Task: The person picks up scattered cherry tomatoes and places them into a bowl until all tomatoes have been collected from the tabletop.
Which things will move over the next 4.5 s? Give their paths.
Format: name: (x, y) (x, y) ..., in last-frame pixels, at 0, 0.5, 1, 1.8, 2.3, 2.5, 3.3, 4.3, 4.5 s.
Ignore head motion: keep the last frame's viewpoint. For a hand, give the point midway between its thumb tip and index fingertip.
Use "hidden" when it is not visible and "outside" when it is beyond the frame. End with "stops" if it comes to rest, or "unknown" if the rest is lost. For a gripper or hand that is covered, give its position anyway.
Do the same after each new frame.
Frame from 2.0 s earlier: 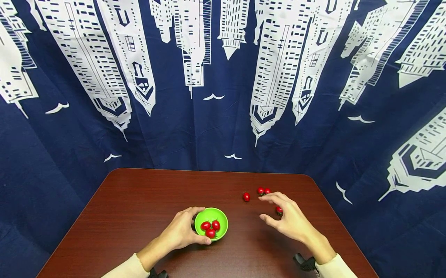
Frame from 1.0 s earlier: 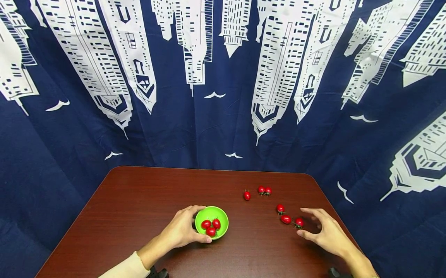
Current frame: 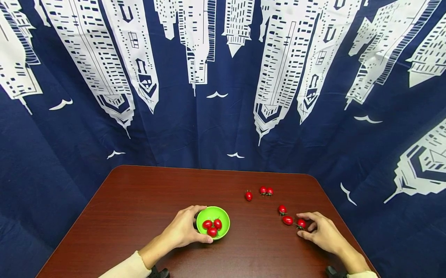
red cherry tomato: (302, 223) (302, 224) (304, 223) (297, 218) (285, 216) (280, 216) (253, 210) (227, 208) (222, 208)
right hand: (302, 225) (302, 226) (303, 225) (298, 219) (286, 217) (280, 217) (253, 213) (228, 209) (223, 210)

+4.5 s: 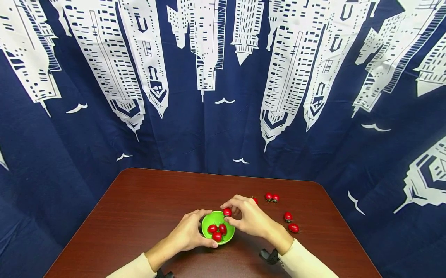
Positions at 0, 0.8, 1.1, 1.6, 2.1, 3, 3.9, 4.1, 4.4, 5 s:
red cherry tomato: (227, 212) (221, 212) (218, 221) stops
right hand: (228, 214) (222, 215) (221, 213) (224, 213) (230, 213) (251, 212) (277, 213) (281, 214) (289, 217) (294, 225)

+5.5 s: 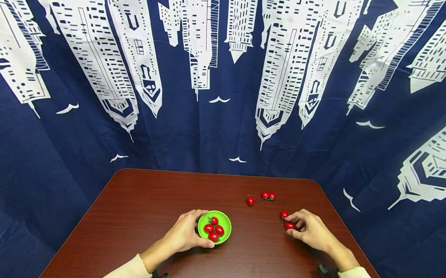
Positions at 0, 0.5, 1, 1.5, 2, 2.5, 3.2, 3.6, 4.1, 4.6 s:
oval red cherry tomato: (289, 226) (289, 227) (288, 228) (287, 227) (284, 225) (278, 223) (266, 222) (260, 222) (248, 222) (234, 221)
right hand: (291, 226) (292, 228) (291, 231) (290, 230) (287, 227) (281, 224) (270, 223) (263, 224) (252, 224) (238, 223)

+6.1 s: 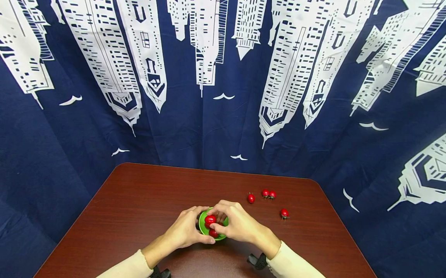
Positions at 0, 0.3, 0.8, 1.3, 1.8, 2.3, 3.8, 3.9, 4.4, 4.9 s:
oval red cherry tomato: (210, 221) (207, 229) stops
right hand: (215, 222) (214, 221) (216, 220) (221, 220) (232, 219) (247, 215) (287, 210) (286, 210) (284, 214) (284, 216)

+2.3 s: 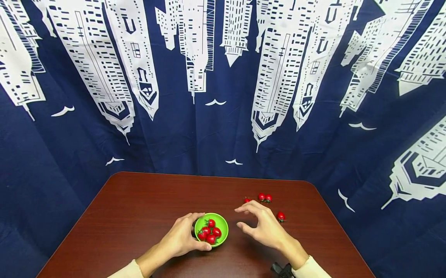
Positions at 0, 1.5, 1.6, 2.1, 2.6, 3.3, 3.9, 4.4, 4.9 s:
round red cherry tomato: (281, 216) (281, 216) (281, 216) (281, 216) (279, 216) (279, 216) (278, 216) (276, 215) (272, 213)
right hand: (241, 219) (282, 212) (281, 213) (279, 216) (280, 218) (281, 217) (280, 217) (278, 216) (273, 214)

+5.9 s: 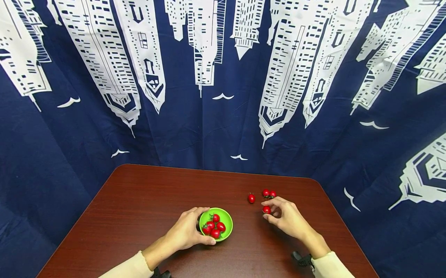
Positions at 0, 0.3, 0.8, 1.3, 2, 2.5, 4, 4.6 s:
round red cherry tomato: (266, 210) (262, 211) (253, 211) (243, 213) (230, 220) (226, 221) (226, 231) (226, 231)
right hand: (268, 211) (262, 212) (254, 213) (244, 215) (231, 221) (228, 223) (239, 214) (249, 204)

